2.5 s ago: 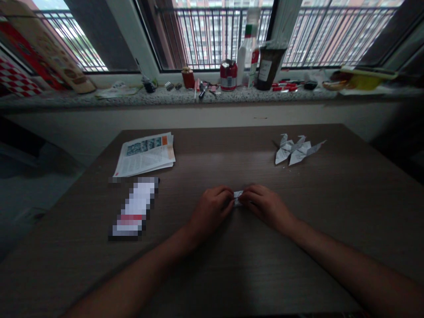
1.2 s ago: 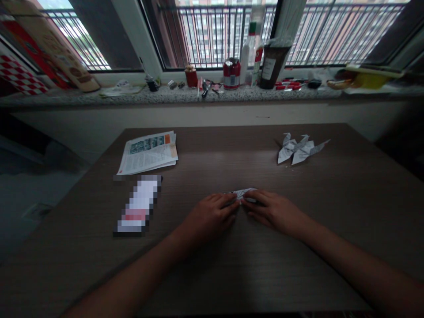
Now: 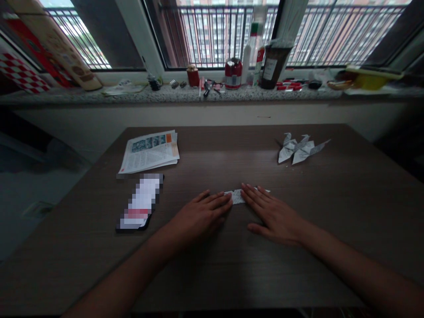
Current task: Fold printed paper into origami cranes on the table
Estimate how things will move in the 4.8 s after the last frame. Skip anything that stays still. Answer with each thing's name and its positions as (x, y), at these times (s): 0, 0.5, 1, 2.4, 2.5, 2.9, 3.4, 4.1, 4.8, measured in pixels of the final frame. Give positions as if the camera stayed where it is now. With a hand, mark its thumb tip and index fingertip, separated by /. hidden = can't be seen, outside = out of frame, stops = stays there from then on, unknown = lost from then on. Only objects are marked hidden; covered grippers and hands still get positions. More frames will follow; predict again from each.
partly folded printed paper: (237, 196) (239, 196) (240, 196) (241, 204) (241, 203) stops
left hand: (224, 219)/(236, 205) (232, 209)/(240, 199) (233, 205)/(239, 198) (233, 201)/(233, 203) (228, 202)/(229, 202) (224, 200)/(229, 197) (229, 212)/(235, 202) (233, 202)/(233, 199) (233, 209)/(236, 206)
right hand: (248, 227)/(241, 193) (250, 210)/(241, 193) (249, 204)/(242, 199) (249, 201)/(248, 202) (253, 200)/(247, 199) (257, 195)/(252, 195) (249, 208)/(240, 201) (246, 203)/(242, 198) (248, 210)/(239, 206)

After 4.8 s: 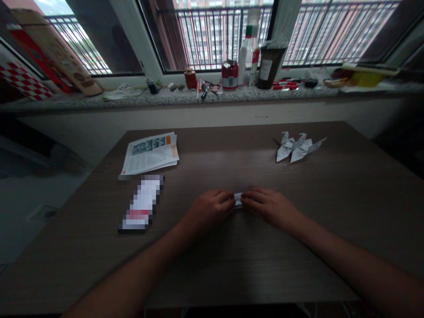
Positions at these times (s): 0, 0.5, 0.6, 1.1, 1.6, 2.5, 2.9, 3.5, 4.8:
partly folded printed paper: (238, 200) (242, 194) (241, 195) (245, 194) (245, 194) (238, 194) (239, 199) (240, 201) (239, 203)
left hand: (232, 208)/(235, 205) (237, 225)/(246, 202) (238, 226)/(246, 203) (237, 226)/(245, 203) (244, 230)/(251, 205) (240, 237)/(249, 215) (228, 206)/(238, 193) (234, 206)/(239, 198) (231, 195)/(230, 195)
right hand: (247, 209)/(239, 206) (249, 210)/(240, 193) (245, 215)/(237, 191) (251, 204)/(247, 179) (251, 197)/(242, 178) (254, 202)/(240, 195) (250, 202)/(238, 196) (248, 200)/(240, 198) (244, 196)/(243, 194)

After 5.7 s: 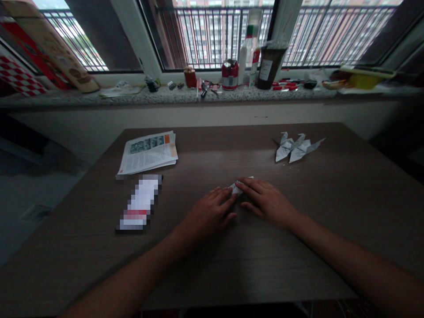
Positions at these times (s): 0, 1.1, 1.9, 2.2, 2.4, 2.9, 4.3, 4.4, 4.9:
partly folded printed paper: (236, 190) (240, 201) (232, 206) (236, 205) (236, 206) (236, 200) (238, 191) stops
left hand: (234, 215)/(238, 197) (233, 211)/(234, 202) (224, 201)/(231, 199) (227, 207)/(235, 199) (226, 206)/(234, 198) (228, 202)/(232, 201) (233, 203)/(234, 195) (232, 201)/(234, 195) (232, 207)/(236, 195)
right hand: (243, 205)/(235, 187) (249, 196)/(247, 198) (246, 204)/(236, 196) (246, 204)/(236, 199) (245, 205)/(237, 201) (245, 204)/(238, 203) (243, 203)/(237, 195) (242, 204)/(235, 190) (238, 212)/(231, 188)

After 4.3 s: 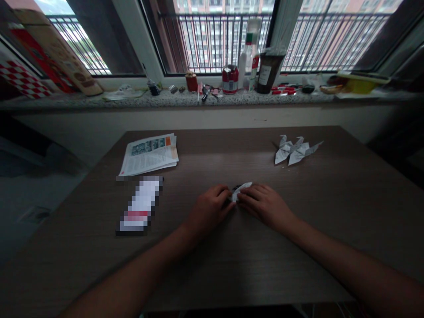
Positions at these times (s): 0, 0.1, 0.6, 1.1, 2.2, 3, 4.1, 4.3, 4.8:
partly folded printed paper: (237, 193) (236, 194) (235, 193) (235, 195) (237, 198) (238, 203) (239, 197) (241, 196) (237, 194)
left hand: (233, 205)/(234, 197) (232, 203)/(234, 197) (231, 209)/(236, 197) (232, 219)/(239, 201) (228, 199)/(234, 196) (230, 197)/(235, 197) (232, 221)/(239, 202) (232, 221)/(240, 203) (236, 217)/(242, 201)
right hand: (242, 205)/(236, 197) (241, 206)/(235, 192) (238, 213)/(231, 190) (238, 213)/(233, 187) (246, 198)/(243, 197) (247, 197)/(242, 196) (242, 215)/(238, 187) (247, 212)/(243, 185) (246, 203)/(240, 195)

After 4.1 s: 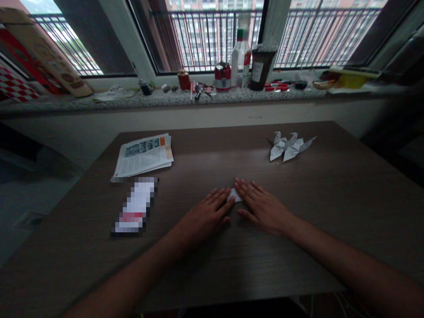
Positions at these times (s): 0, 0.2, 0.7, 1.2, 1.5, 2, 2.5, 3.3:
left hand: (229, 218)/(235, 199) (228, 219)/(236, 201) (232, 215)/(238, 199) (229, 203)/(230, 187) (230, 203)/(235, 191) (230, 207)/(232, 200) (229, 211)/(235, 206) (238, 226)/(237, 207)
right hand: (238, 213)/(233, 185) (243, 209)/(239, 183) (241, 201)/(235, 192) (240, 202)/(237, 190) (240, 202)/(236, 189) (239, 204)/(240, 199) (244, 209)/(235, 209) (245, 216)/(234, 207)

